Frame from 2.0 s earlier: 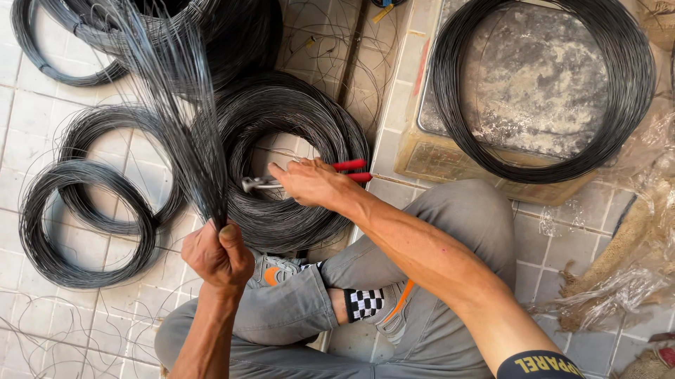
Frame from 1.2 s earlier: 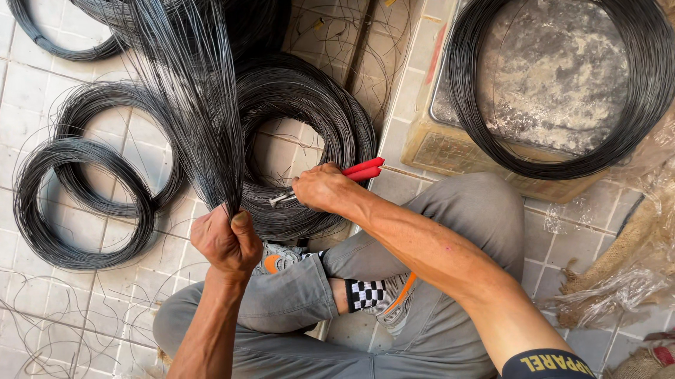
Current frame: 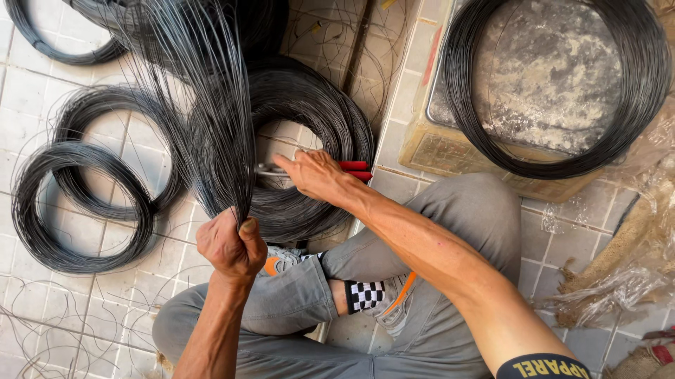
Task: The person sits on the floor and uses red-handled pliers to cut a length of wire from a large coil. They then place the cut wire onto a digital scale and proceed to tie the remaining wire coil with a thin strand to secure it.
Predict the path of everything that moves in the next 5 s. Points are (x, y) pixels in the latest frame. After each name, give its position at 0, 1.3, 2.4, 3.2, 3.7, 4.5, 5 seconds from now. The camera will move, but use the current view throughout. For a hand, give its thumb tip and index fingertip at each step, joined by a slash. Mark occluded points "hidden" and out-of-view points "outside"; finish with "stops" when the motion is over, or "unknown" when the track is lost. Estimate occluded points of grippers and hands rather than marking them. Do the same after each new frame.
red-handled pliers: (314, 171) outside outside (643, 100) (615, 101) (599, 117) (582, 87)
black wire coil: (556, 72) (556, 72) (556, 72) (538, 73) (519, 77) (506, 73) (456, 13)
loose bundle of wire loops: (206, 111) (399, 43) (593, 59) hidden hidden hidden hidden
left hand: (248, 226)/(250, 232) (493, 189)/(467, 158) (517, 91)/(505, 76) (489, 69)/(451, 33) (442, 54)/(418, 54) (434, 39)/(419, 58) outside
right hand: (295, 162)/(275, 157) outside outside (616, 99)/(647, 104) (598, 109)/(622, 107) (588, 109)/(602, 103) (585, 38)/(578, 46)

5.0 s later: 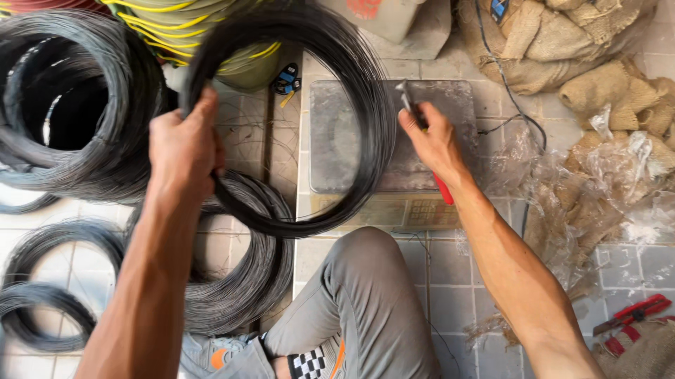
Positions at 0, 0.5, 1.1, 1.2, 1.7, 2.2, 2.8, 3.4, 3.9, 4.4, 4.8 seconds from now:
red-handled pliers: (424, 140) (412, 143) (403, 149) stops
black wire coil: (290, 121) (141, 160) (164, 256) (165, 262) (123, 292) (174, 270) (188, 254) (179, 255) (168, 256) (110, 240) (142, 245)
left hand: (211, 89)/(217, 129) (33, 176)/(17, 251) (80, 310)/(72, 300) (86, 311)/(78, 300) (112, 268)/outside (242, 307)/(221, 340) (136, 249)/(190, 270) (137, 254)/(181, 279) (126, 266)/(137, 297) (72, 245)/(82, 285) (92, 242)/(106, 288)
right hand: (402, 110)/(408, 113) (372, 139)/(391, 109) (205, 330)/(90, 163) (170, 317)/(87, 207) (122, 262)/(158, 271) (160, 208)/(186, 218) (174, 238)/(171, 251) (169, 230)/(166, 239) (179, 228)/(171, 238) outside/(122, 319) outside/(142, 366)

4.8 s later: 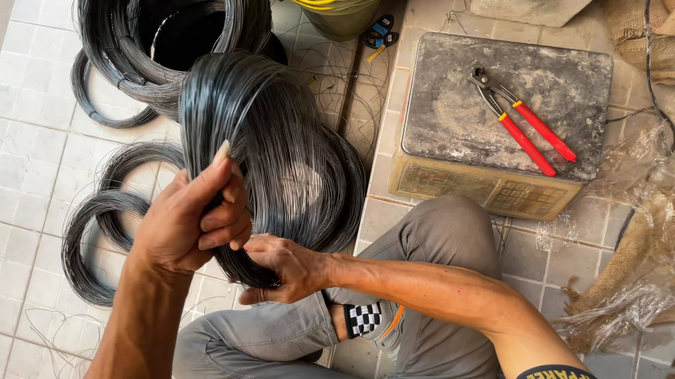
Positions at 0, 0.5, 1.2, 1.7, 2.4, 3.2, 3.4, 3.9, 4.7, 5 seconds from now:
black wire coil: (255, 166) (228, 173) (283, 167) (267, 165) (237, 195) (232, 185) (207, 170) (192, 150) (134, 122) (137, 128)
left hand: (223, 151)/(230, 198) (121, 145)/(228, 138) (237, 188)/(256, 230) (204, 218)/(219, 262) (130, 321)/(153, 339) (174, 260)/(148, 271) (158, 298)/(138, 310) (96, 267)/(105, 300) outside/(43, 241) (41, 179)/(73, 227)
right hand: (243, 302)/(233, 279) (249, 284)/(276, 279) (247, 276)/(274, 278) (295, 215)/(321, 193) (331, 153)/(319, 133) (314, 149)/(315, 117) (339, 156)/(322, 70) (362, 96)/(374, 91) (324, 143)/(320, 144) (330, 184)/(324, 178)

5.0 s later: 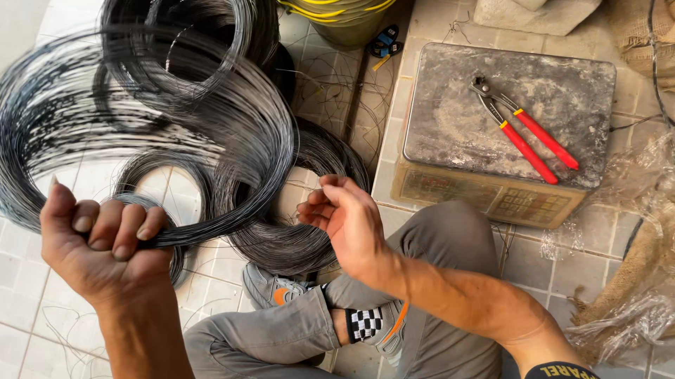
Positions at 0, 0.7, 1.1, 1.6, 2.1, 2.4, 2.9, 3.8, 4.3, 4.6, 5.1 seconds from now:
black wire coil: (146, 137) (229, 170) (259, 175) (277, 189) (285, 204) (280, 203) (288, 210) (279, 208) (275, 210) stops
left hand: (57, 184)/(84, 229) (202, 202)/(217, 241) (219, 184)/(230, 223) (215, 183)/(223, 215) (259, 217)/(276, 249) (289, 208)/(278, 202) (300, 206)/(274, 255) (284, 189)/(265, 239) (282, 192)/(266, 230) (283, 191)/(268, 226) (278, 192)/(264, 223)
right hand: (328, 190)/(322, 184) (272, 214)/(276, 210) (281, 233)/(277, 233) (280, 253)/(295, 240) (287, 218)/(303, 221) (289, 221)/(303, 217) (300, 235)/(325, 218) (286, 211)/(289, 214) (281, 195)/(288, 192) (305, 235)/(300, 210) (281, 221)/(279, 206)

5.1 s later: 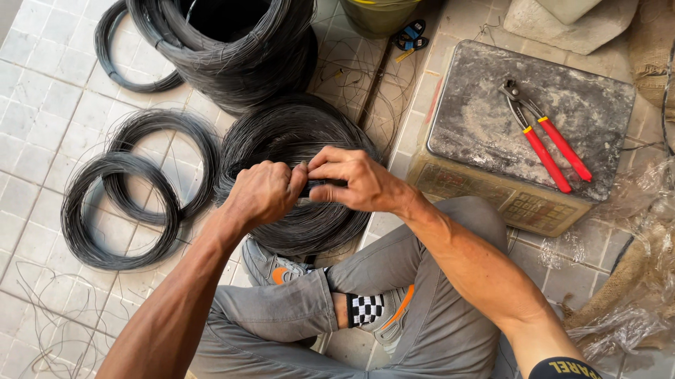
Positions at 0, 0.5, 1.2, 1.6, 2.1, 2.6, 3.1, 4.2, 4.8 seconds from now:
right hand: (309, 197)/(305, 182) (309, 181)/(317, 183) (309, 181)/(312, 181) (322, 152)/(321, 150) (340, 201)/(317, 179) (309, 199)/(307, 180) (312, 162)/(321, 141) (321, 173)/(319, 173) (308, 168)/(319, 156)

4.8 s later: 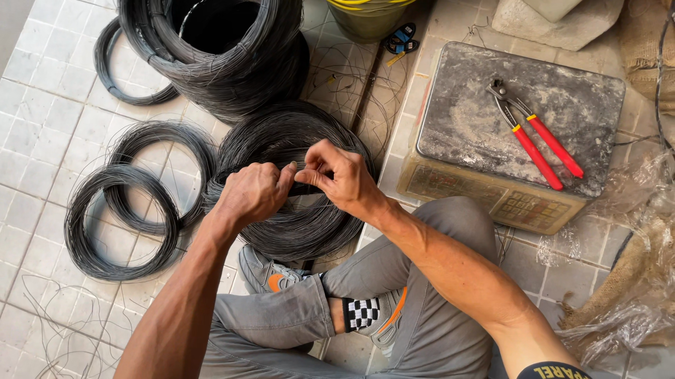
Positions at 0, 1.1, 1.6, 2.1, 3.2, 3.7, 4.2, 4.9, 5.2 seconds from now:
black wire coil: (285, 187) (288, 186) (282, 189) (269, 165) (276, 183) (272, 164) (277, 141) (308, 164) (301, 159)
left hand: (296, 164)/(277, 201) (299, 167)/(278, 200) (302, 161)/(281, 203) (163, 146)/(164, 211) (247, 182)/(231, 187) (300, 195)/(266, 171) (338, 232)/(327, 208) (325, 227)/(313, 230) (310, 199)/(295, 215)
right hand: (297, 173)/(307, 162) (298, 193)/(306, 180) (298, 206)/(305, 184) (351, 130)/(361, 128) (336, 156)/(337, 141) (329, 142)/(346, 153) (335, 130)/(348, 150) (328, 123)/(336, 135) (308, 164)/(327, 180)

